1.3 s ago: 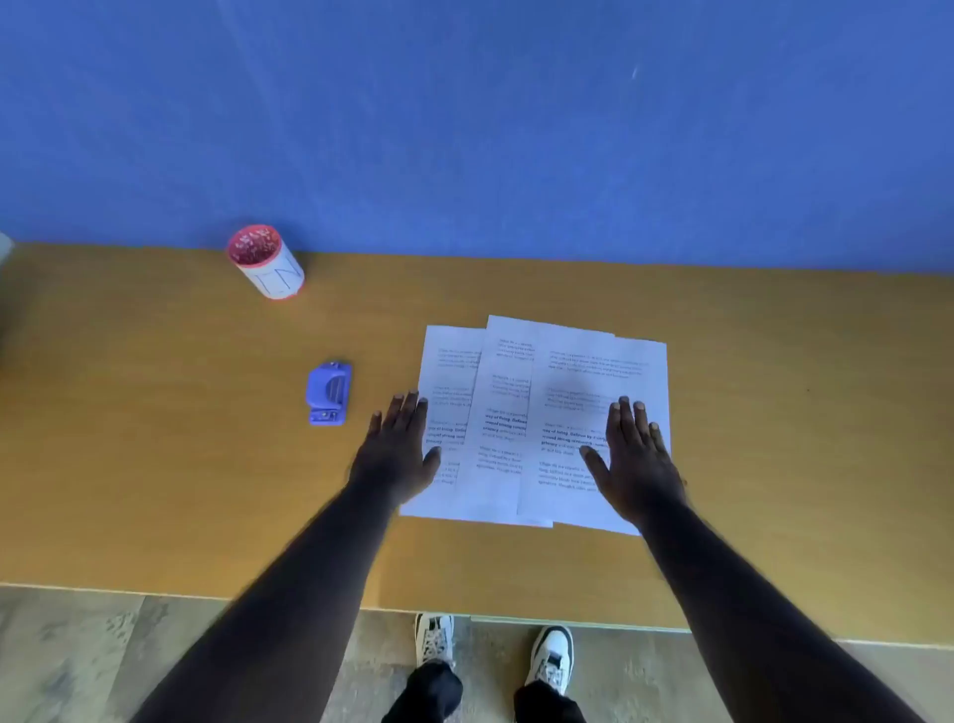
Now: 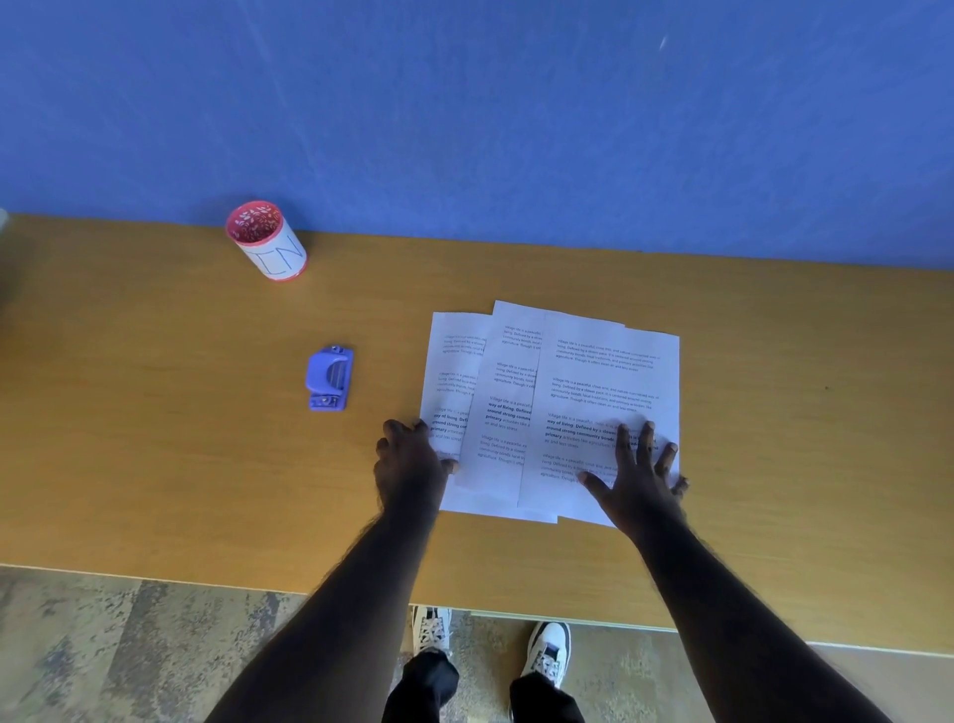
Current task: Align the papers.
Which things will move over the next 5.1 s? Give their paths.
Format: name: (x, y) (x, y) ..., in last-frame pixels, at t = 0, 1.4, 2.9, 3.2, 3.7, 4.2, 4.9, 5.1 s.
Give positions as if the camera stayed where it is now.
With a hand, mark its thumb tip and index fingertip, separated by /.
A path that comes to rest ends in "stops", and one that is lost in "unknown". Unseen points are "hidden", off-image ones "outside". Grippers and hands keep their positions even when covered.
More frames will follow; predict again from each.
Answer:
stack of printed white papers: (549, 414) (546, 426) (559, 349) (557, 347) (555, 343) (521, 322) (540, 380) (535, 382)
left hand: (454, 465)/(423, 435) (473, 470)/(475, 450) (507, 360)/(509, 335) (505, 360)/(503, 333) (511, 356)/(507, 336) (485, 339)/(482, 320) (440, 372)/(442, 353) (441, 370)/(444, 353)
right hand: (581, 473)/(625, 425) (598, 437)/(593, 438) (599, 373)/(601, 343) (596, 373)/(602, 342) (590, 372)/(596, 341) (596, 397)/(587, 381) (624, 396)/(620, 384) (619, 398)/(615, 387)

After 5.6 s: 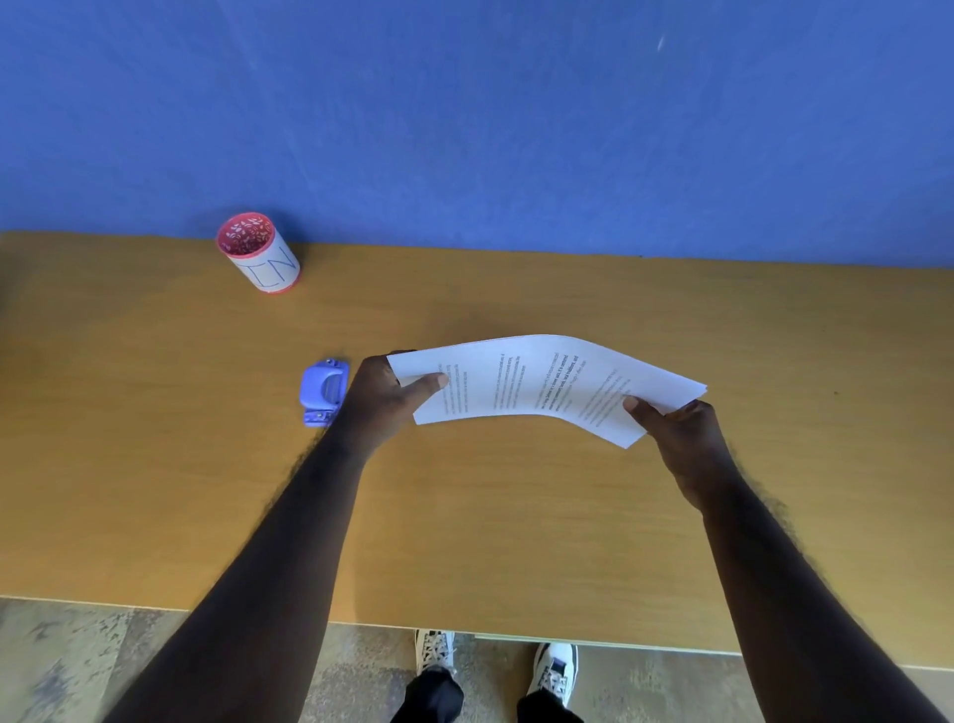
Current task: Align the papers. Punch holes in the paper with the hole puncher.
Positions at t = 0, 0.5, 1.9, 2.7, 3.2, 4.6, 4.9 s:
stack of printed white papers: (543, 379) (531, 358) (549, 364) (524, 372) (527, 381) (544, 390) (527, 411)
left hand: (445, 377)/(446, 366) (447, 376)/(442, 361) (477, 371)/(483, 351) (434, 390)/(436, 363) (423, 375)/(427, 352) (454, 447)/(456, 442) (313, 390)/(292, 381)
right hand: (627, 403)/(627, 387) (592, 410)/(595, 412) (597, 392)/(595, 368) (612, 421)/(604, 405) (640, 396)/(632, 382) (583, 413)/(581, 402) (564, 419)/(565, 413)

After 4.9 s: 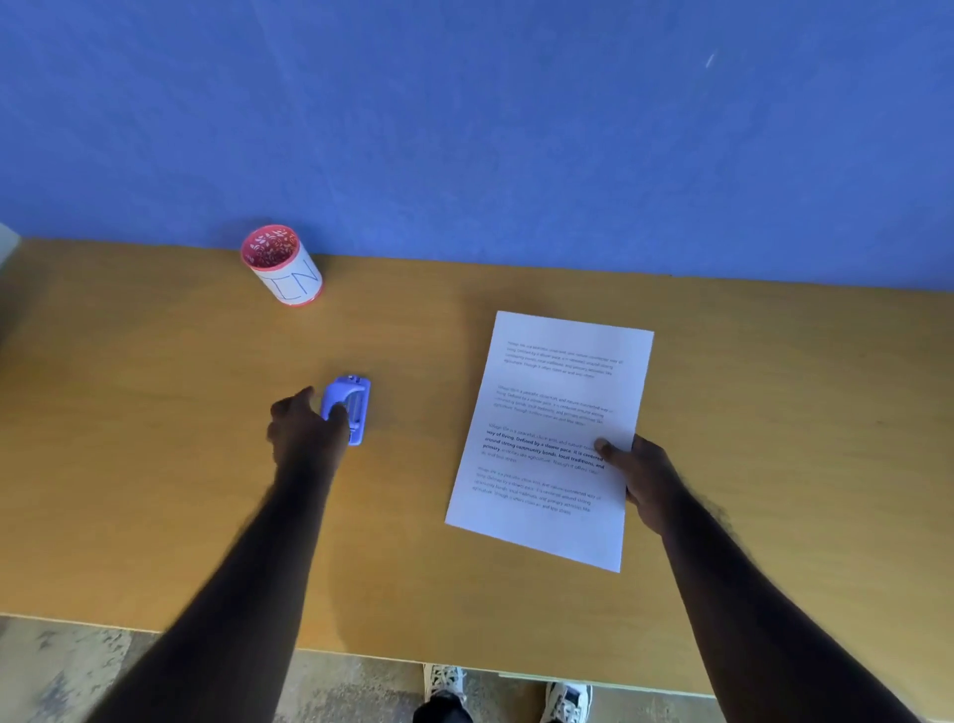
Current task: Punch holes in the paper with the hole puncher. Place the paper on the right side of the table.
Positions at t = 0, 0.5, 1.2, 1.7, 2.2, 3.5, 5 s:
stack of printed white papers: (553, 434) (540, 436) (539, 436) (536, 437) (536, 439) (546, 442) (629, 362)
purple hole puncher: (347, 408) (369, 405) (439, 415) (456, 419) (458, 418) (369, 413) (366, 415)
left hand: (335, 408)/(312, 397) (363, 400)/(363, 413) (433, 410)/(435, 426) (454, 411)/(449, 430) (460, 419)/(456, 421) (360, 406)/(355, 426) (528, 373)/(535, 358)
right hand: (593, 444)/(593, 437) (580, 443)/(579, 436) (577, 443)/(577, 436) (576, 444)/(574, 438) (575, 444)/(574, 438) (586, 450)/(583, 440) (674, 398)/(679, 373)

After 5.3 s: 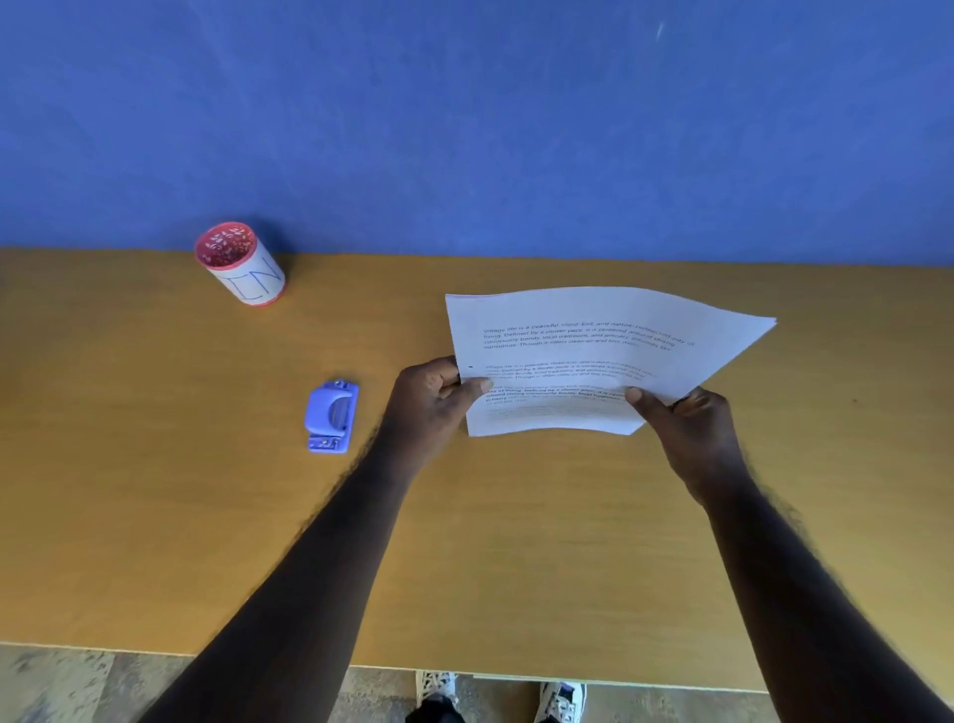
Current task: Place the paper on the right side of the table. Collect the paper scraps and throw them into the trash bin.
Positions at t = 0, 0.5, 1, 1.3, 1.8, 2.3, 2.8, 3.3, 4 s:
stack of printed white papers: (578, 361) (652, 312) (715, 367) (719, 380) (715, 383) (718, 374) stops
left hand: (487, 382)/(493, 368) (552, 329)/(573, 317) (647, 356)/(638, 328) (652, 362)/(647, 342) (657, 369)/(650, 342) (653, 367)/(646, 341) (469, 396)/(478, 371) (395, 422)/(435, 402) (423, 424)/(425, 418)
right hand: (628, 393)/(632, 375) (721, 348)/(719, 325) (786, 377)/(796, 356) (784, 381)/(798, 355) (780, 393)/(793, 363) (762, 391)/(775, 367) (567, 426)/(562, 397) (447, 460)/(448, 440) (434, 443)/(444, 433)

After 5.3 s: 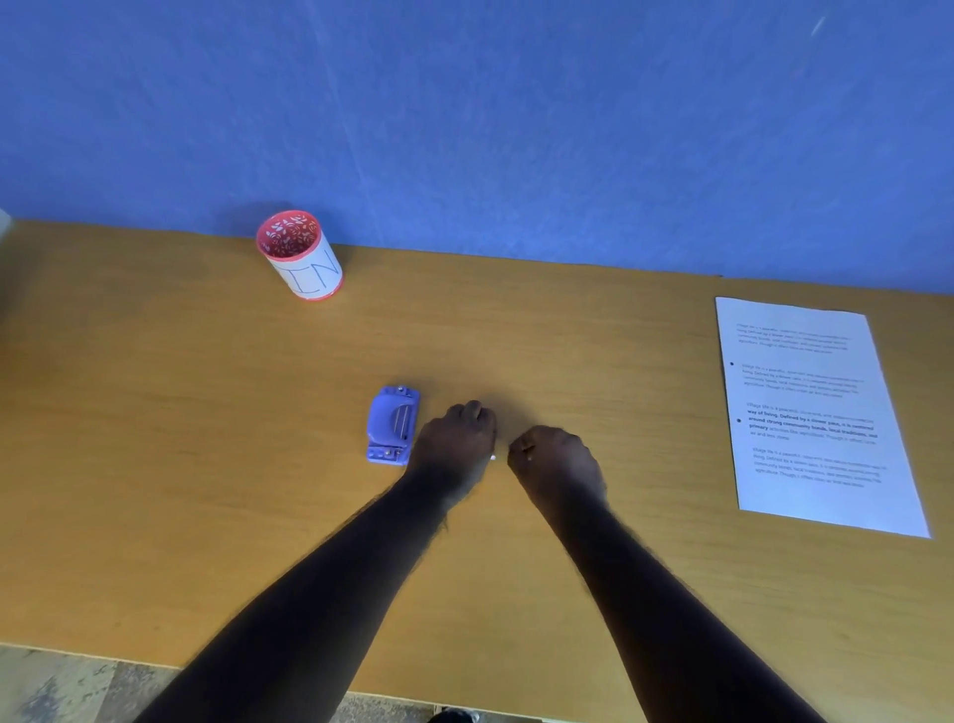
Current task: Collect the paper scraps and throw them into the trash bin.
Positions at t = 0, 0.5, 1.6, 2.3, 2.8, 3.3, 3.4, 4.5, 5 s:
left hand: (486, 438)/(483, 428) (341, 321)/(343, 319) (259, 252)/(258, 229) (329, 413)/(315, 378) stops
right hand: (518, 439)/(523, 449) (449, 342)/(449, 350) (310, 221)/(304, 214) (498, 467)/(495, 430) (489, 450)/(487, 428) (494, 439)/(502, 429) (495, 441)/(501, 428) (510, 423)/(507, 432) (393, 287)/(398, 302)

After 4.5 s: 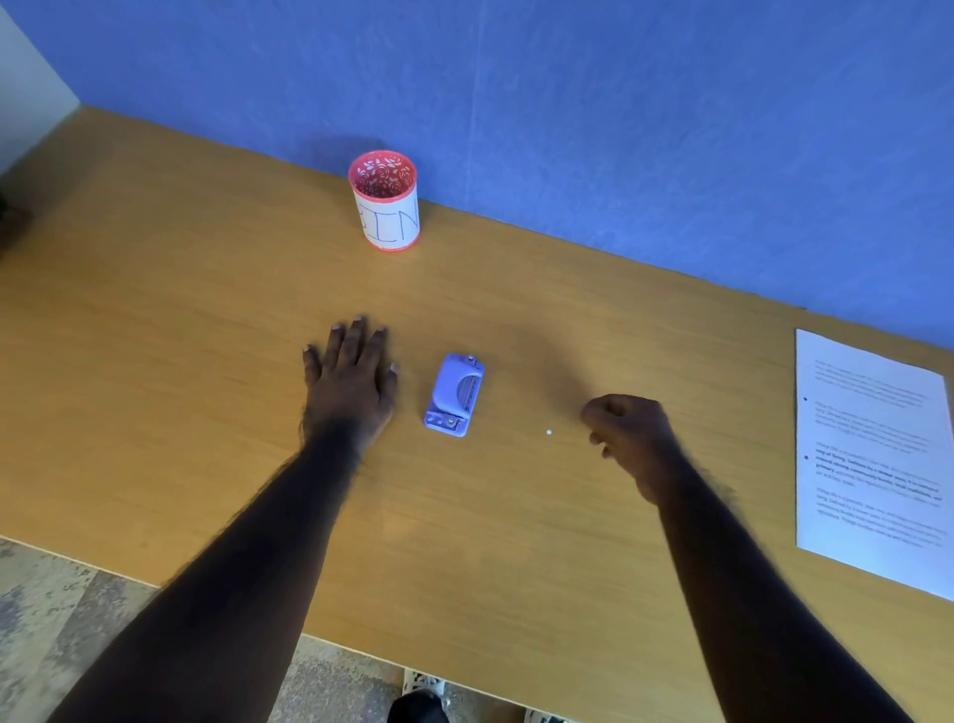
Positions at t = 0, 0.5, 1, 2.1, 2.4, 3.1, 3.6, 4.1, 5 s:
right hand: (584, 415)/(580, 423) (498, 248)/(501, 265) (396, 163)/(396, 164) (419, 206)/(417, 209) (401, 299)/(403, 284) (390, 293)/(404, 282) (384, 160)/(390, 157) (558, 338)/(549, 331) (564, 437)/(566, 426)

